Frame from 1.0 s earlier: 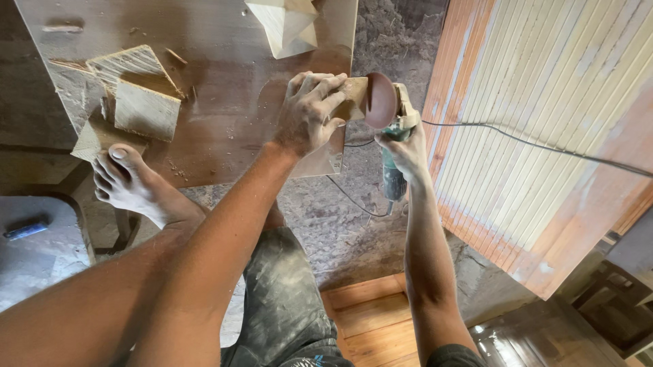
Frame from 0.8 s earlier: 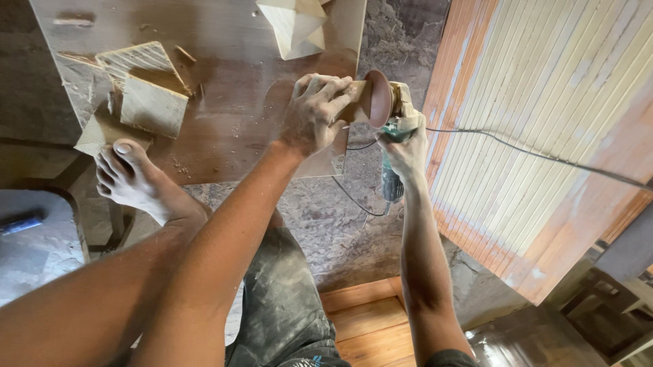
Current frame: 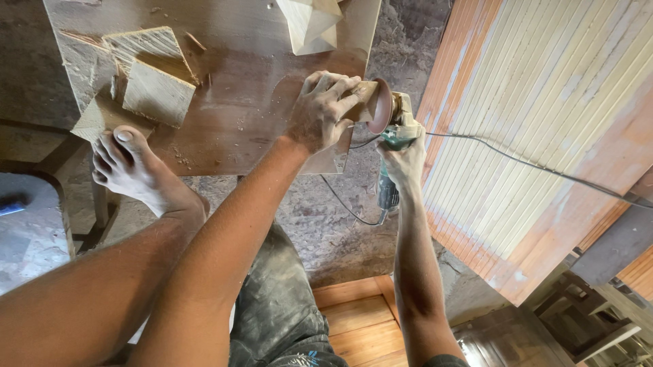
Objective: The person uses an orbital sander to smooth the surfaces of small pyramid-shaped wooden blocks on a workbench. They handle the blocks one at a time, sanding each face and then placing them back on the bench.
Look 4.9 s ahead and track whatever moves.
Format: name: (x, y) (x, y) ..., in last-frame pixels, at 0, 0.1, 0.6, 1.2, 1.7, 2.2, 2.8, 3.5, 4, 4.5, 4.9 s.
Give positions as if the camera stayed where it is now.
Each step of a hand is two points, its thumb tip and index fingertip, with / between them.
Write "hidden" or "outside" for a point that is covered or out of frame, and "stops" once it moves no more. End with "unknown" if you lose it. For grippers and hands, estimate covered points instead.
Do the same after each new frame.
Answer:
green power sander with round disc: (392, 141) (392, 141) (393, 133) (393, 134) (391, 151) (395, 134) (399, 163) (392, 123) (389, 145) (386, 162) (395, 126)
pyramid-shaped wooden block: (357, 101) (358, 102) (355, 101) (357, 99) (362, 100) (358, 99) (345, 106) (371, 107) stops
left hand: (350, 125)/(364, 89) (351, 124)/(364, 92) (352, 123)/(367, 86) (354, 120)/(369, 85) (355, 122)/(367, 89) (355, 122)/(370, 86) (342, 141)/(349, 106) (358, 135)/(378, 101) (355, 136)/(372, 103) stops
right hand: (377, 143)/(407, 122) (377, 143)/(406, 121) (381, 136)/(407, 117) (382, 139)/(409, 117) (380, 153)/(406, 132) (385, 138)/(409, 116) (386, 167)/(404, 142) (380, 131)/(383, 106) (377, 150)/(377, 124) (376, 168)/(375, 144) (382, 132)/(386, 104)

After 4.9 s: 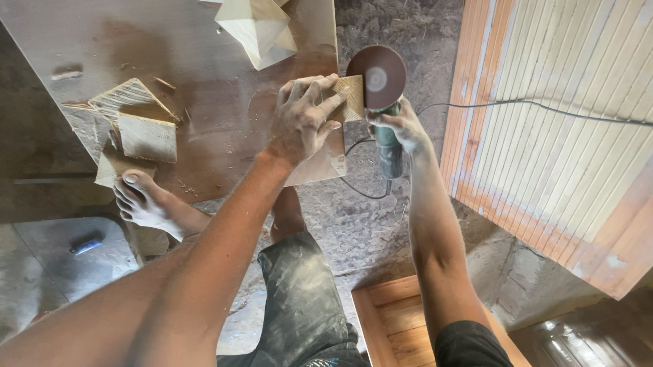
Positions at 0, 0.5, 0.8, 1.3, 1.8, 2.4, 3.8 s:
green power sander with round disc: (385, 113) (389, 118) (390, 125) (385, 158) (402, 123) (407, 156) (396, 147)
pyramid-shaped wooden block: (344, 99) (342, 100) (340, 101) (336, 104) (340, 105) (327, 102) (320, 92)
left hand: (338, 130)/(344, 98) (333, 127)/(342, 93) (334, 127)/(341, 93) (334, 131)/(340, 96) (337, 131)/(345, 99) (320, 125)/(325, 82) (328, 129)/(312, 50)
right hand: (369, 122)/(374, 91) (370, 121)/(395, 88) (374, 130)/(398, 104) (372, 160)/(395, 136) (388, 127)/(406, 111) (399, 151)/(414, 138) (378, 151)/(412, 137)

